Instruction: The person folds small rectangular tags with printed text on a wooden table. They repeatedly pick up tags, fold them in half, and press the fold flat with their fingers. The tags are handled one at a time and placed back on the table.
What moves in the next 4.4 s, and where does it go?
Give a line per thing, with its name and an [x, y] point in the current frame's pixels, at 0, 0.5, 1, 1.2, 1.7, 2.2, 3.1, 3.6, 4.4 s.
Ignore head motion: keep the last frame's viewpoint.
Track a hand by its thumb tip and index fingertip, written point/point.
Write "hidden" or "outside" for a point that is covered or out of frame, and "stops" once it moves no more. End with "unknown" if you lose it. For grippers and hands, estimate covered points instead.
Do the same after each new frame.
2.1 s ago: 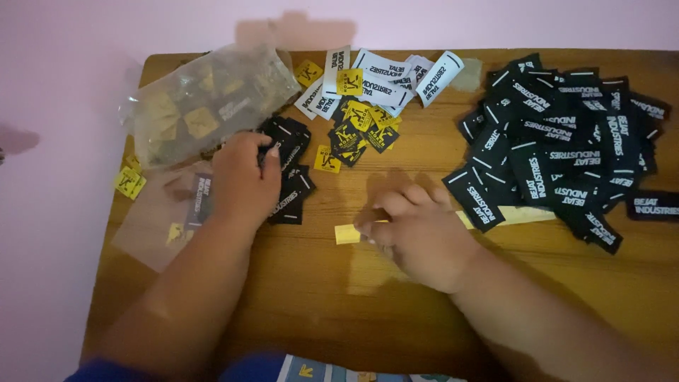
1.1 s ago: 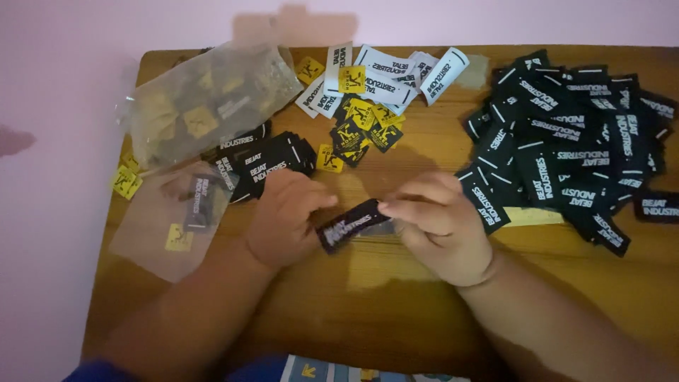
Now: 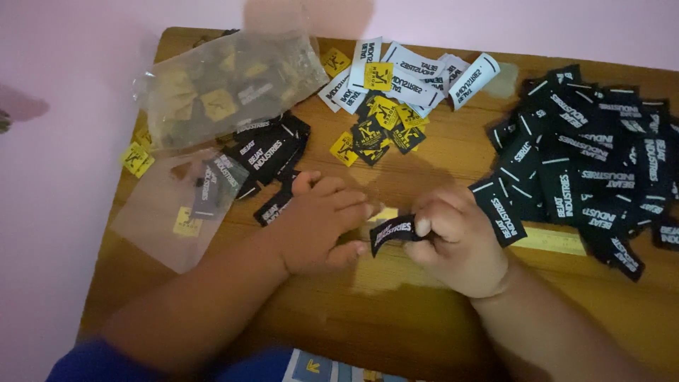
black woven label with white text: [396, 232] [379, 214] [381, 213] [382, 214] [382, 207] [382, 197] [378, 197] [377, 197] [385, 198]
left hand: [368, 250]/[371, 213] [359, 216]/[364, 199] [361, 211]/[358, 206] [355, 205]/[355, 209] [360, 214]/[361, 205] [357, 219]/[360, 200] [357, 218]/[353, 198] [355, 219]/[355, 202] [364, 217]/[352, 211]
right hand: [404, 230]/[424, 232] [401, 218]/[407, 218] [401, 227]/[394, 203] [404, 219]/[402, 203] [405, 203]/[406, 201] [407, 195]/[410, 196] [382, 239]/[383, 214] [384, 237]/[387, 213] [418, 219]/[422, 217]

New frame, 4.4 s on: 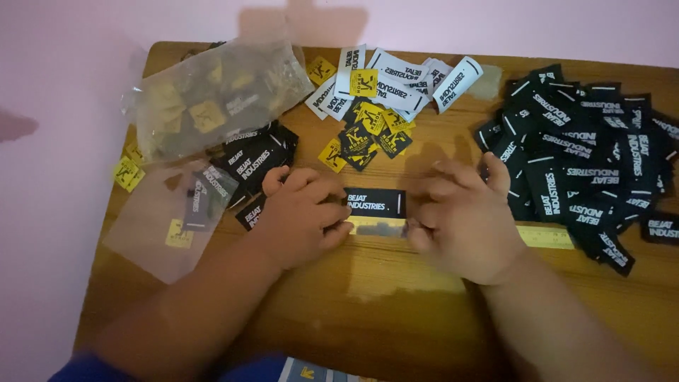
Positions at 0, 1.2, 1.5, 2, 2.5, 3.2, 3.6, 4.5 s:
black woven label with white text: [375, 203] [372, 204] [377, 188] [371, 191] [361, 191] [360, 190] [360, 189] [366, 236]
left hand: [354, 222]/[343, 217] [346, 207]/[353, 181] [351, 225]/[352, 204] [355, 243]/[351, 215] [357, 236]/[342, 214] [348, 222]/[342, 208] [351, 223]/[344, 211] [357, 228]/[355, 227]
right hand: [407, 222]/[412, 220] [396, 216]/[409, 191] [380, 251]/[379, 228] [375, 252]/[374, 222] [376, 252]/[373, 221] [375, 251]/[377, 221] [375, 249]/[376, 219] [379, 246]/[379, 236]

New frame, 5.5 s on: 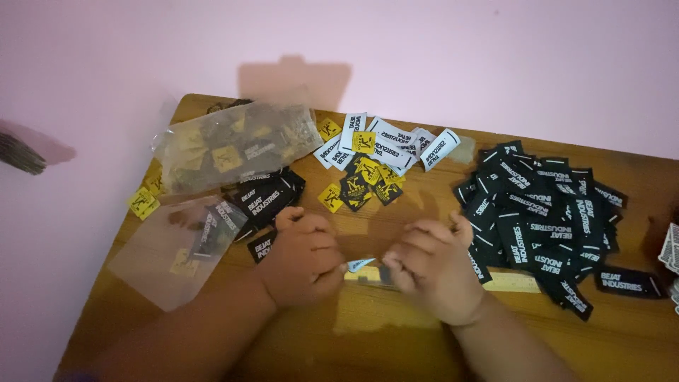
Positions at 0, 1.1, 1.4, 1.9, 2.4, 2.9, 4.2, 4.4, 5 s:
black woven label with white text: [360, 264] [378, 263] [363, 280] [361, 282] [362, 285] [364, 282] [371, 280] [364, 271] [366, 280]
left hand: [344, 262]/[335, 270] [351, 276]/[345, 279] [359, 292]/[362, 266] [361, 286]/[358, 287] [359, 287]/[356, 284] [355, 277]/[353, 277] [359, 278]/[355, 278] [356, 268]/[346, 277] [361, 281]/[353, 287]
right hand: [388, 259]/[392, 263] [383, 267]/[382, 247] [363, 285]/[361, 267] [364, 283]/[368, 295] [364, 287]/[363, 288] [368, 279]/[365, 280] [364, 283]/[367, 269] [373, 272]/[373, 268] [365, 285]/[366, 276]

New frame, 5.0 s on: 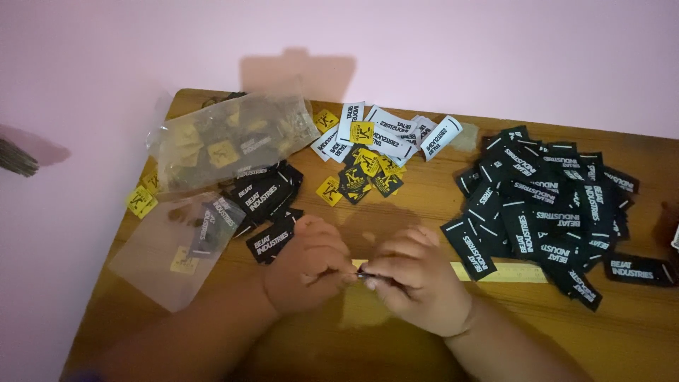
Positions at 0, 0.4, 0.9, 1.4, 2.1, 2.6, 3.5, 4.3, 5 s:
black woven label with white text: [365, 275] [365, 270] [360, 262] [358, 268] [362, 275] [364, 275] [363, 251] [365, 275] [373, 277]
left hand: [360, 277]/[353, 282] [355, 274]/[348, 276] [344, 252]/[343, 257] [362, 276]/[359, 262] [362, 272]/[352, 276] [359, 269]/[348, 276] [346, 246]/[340, 258] [365, 277]/[362, 271] [363, 283]/[359, 278]
right hand: [365, 280]/[365, 271] [372, 266]/[371, 261] [372, 263]/[371, 265] [368, 269]/[363, 267] [365, 275]/[368, 278] [364, 274]/[370, 280] [379, 261]/[380, 255] [365, 276]/[368, 275] [361, 285]/[364, 271]

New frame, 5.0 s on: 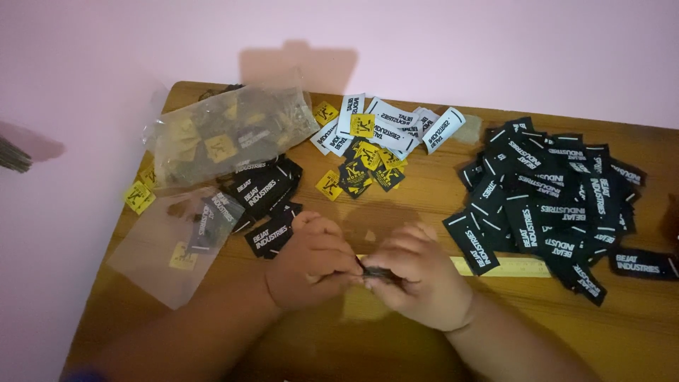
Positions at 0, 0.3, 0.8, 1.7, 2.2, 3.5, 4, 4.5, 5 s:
black woven label with white text: [373, 273] [364, 267] [359, 265] [365, 264] [363, 267] [364, 269] [366, 272] [365, 267] [367, 273]
left hand: [363, 278]/[359, 274] [361, 271]/[350, 272] [347, 249]/[340, 265] [357, 262]/[351, 267] [357, 265]/[354, 269] [360, 266]/[358, 269] [366, 278]/[359, 268] [354, 259]/[348, 273] [359, 265]/[353, 276]
right hand: [361, 280]/[364, 266] [372, 267]/[371, 265] [370, 263]/[373, 274] [371, 265]/[372, 263] [367, 266]/[370, 273] stops

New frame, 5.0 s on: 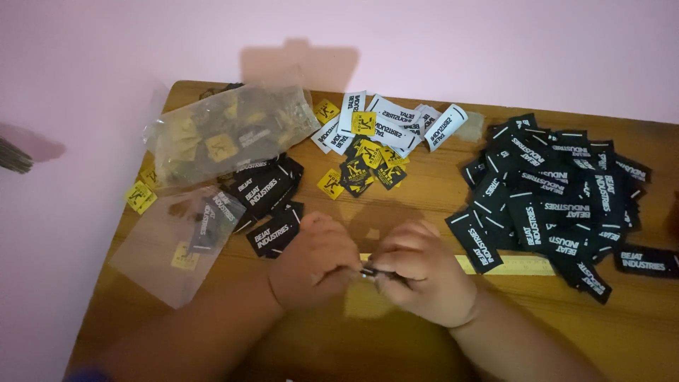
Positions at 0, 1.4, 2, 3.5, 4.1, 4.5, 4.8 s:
left hand: [360, 265]/[355, 276] [359, 268]/[358, 270] [366, 283]/[360, 273] [362, 262]/[355, 265] [360, 266]/[349, 272] [355, 260]/[353, 265] [362, 268]/[358, 273]

